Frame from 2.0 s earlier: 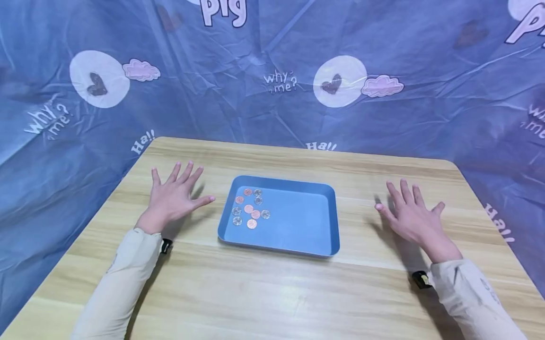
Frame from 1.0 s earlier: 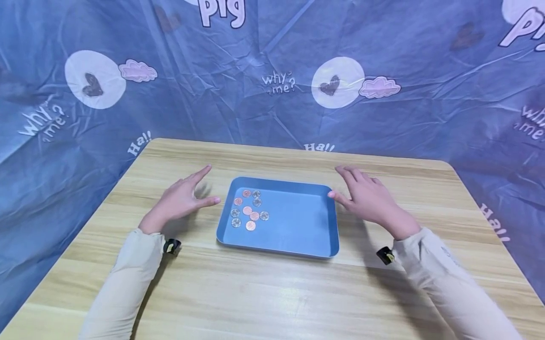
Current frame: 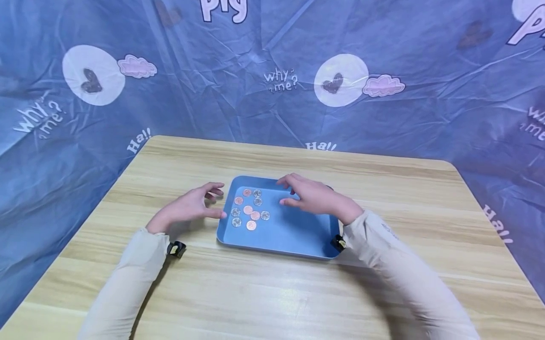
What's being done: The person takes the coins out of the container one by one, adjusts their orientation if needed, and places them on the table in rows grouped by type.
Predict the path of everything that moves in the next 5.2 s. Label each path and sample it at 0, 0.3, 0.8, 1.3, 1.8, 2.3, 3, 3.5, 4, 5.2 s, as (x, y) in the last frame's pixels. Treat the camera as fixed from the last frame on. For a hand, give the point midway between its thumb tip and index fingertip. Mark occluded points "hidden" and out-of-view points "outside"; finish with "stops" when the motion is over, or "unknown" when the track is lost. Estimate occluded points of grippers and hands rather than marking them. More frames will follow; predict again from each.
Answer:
silver coin: (265, 215) (265, 215) (265, 215) (265, 215) (266, 217) (267, 216) (277, 203) (301, 190) (331, 186) (347, 199)
right hand: (284, 194) (275, 198) (272, 212) (269, 219) (270, 219) (271, 218) (283, 205) (306, 191) (337, 186) (353, 200)

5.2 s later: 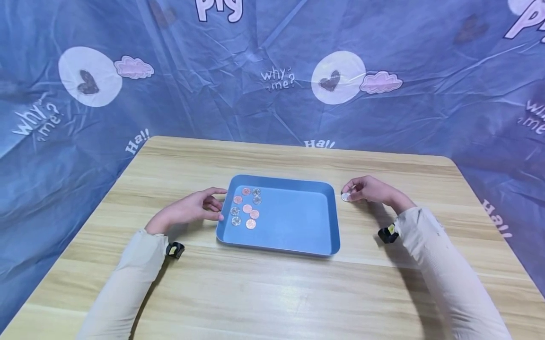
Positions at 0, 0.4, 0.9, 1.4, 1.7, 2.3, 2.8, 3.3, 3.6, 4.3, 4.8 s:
copper coin: (250, 224) (250, 224) (250, 224) (250, 224) (250, 224) (250, 224) (250, 224) (250, 224) (251, 225) (253, 223) (276, 203)
right hand: (352, 198) (352, 199) (353, 195) (327, 187) (292, 193) (260, 219) (256, 225) (255, 226) (255, 227) (258, 224) (282, 205)

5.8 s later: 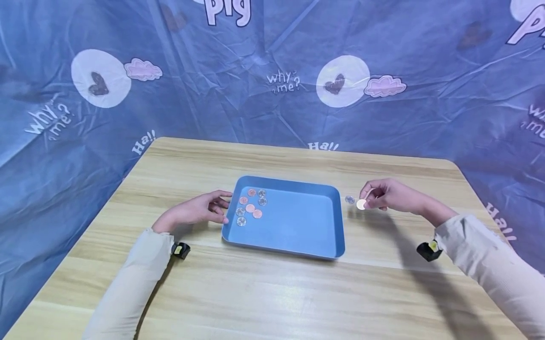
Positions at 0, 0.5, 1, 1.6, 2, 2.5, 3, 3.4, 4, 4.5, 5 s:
copper coin: (361, 204) (357, 218) (355, 221) stops
right hand: (369, 206) (365, 220) (364, 223) (363, 223) (362, 223) (351, 199) (297, 196) (270, 208) (260, 216) stops

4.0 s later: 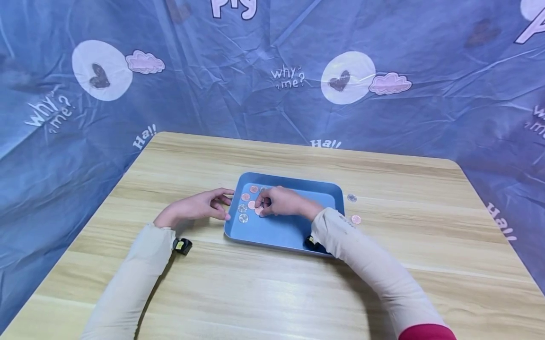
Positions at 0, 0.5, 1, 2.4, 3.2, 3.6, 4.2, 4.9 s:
copper coin: (259, 211) (259, 211) (260, 212) (298, 197) (369, 212) (372, 220) stops
right hand: (263, 213) (264, 213) (265, 215) (303, 197) (376, 215) (380, 223) (378, 224) (381, 208)

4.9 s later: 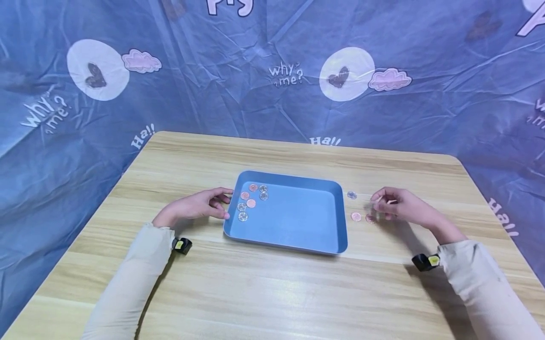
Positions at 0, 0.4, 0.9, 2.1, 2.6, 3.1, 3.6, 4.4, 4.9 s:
copper coin: (251, 203) (251, 203) (251, 203) (251, 203) (251, 203) (253, 205) (254, 205) (265, 198) (307, 201)
right hand: (381, 206) (357, 186) (311, 182) (256, 204) (254, 205) (257, 207) (258, 207) (268, 198) (313, 203)

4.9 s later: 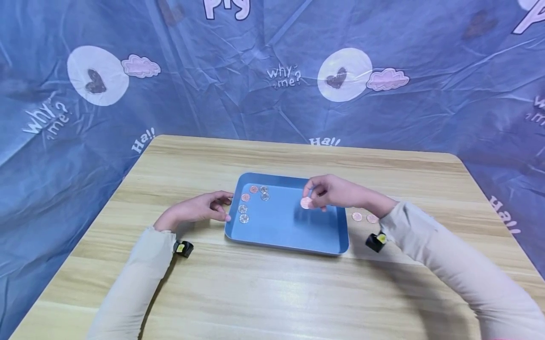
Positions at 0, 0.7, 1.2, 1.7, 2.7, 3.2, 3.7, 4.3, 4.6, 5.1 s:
copper coin: (307, 202) (371, 216) (387, 220) stops
right hand: (313, 204) (379, 218) (396, 223) (395, 224) (393, 224) (394, 221) (379, 184) (302, 182) (267, 198) (250, 219)

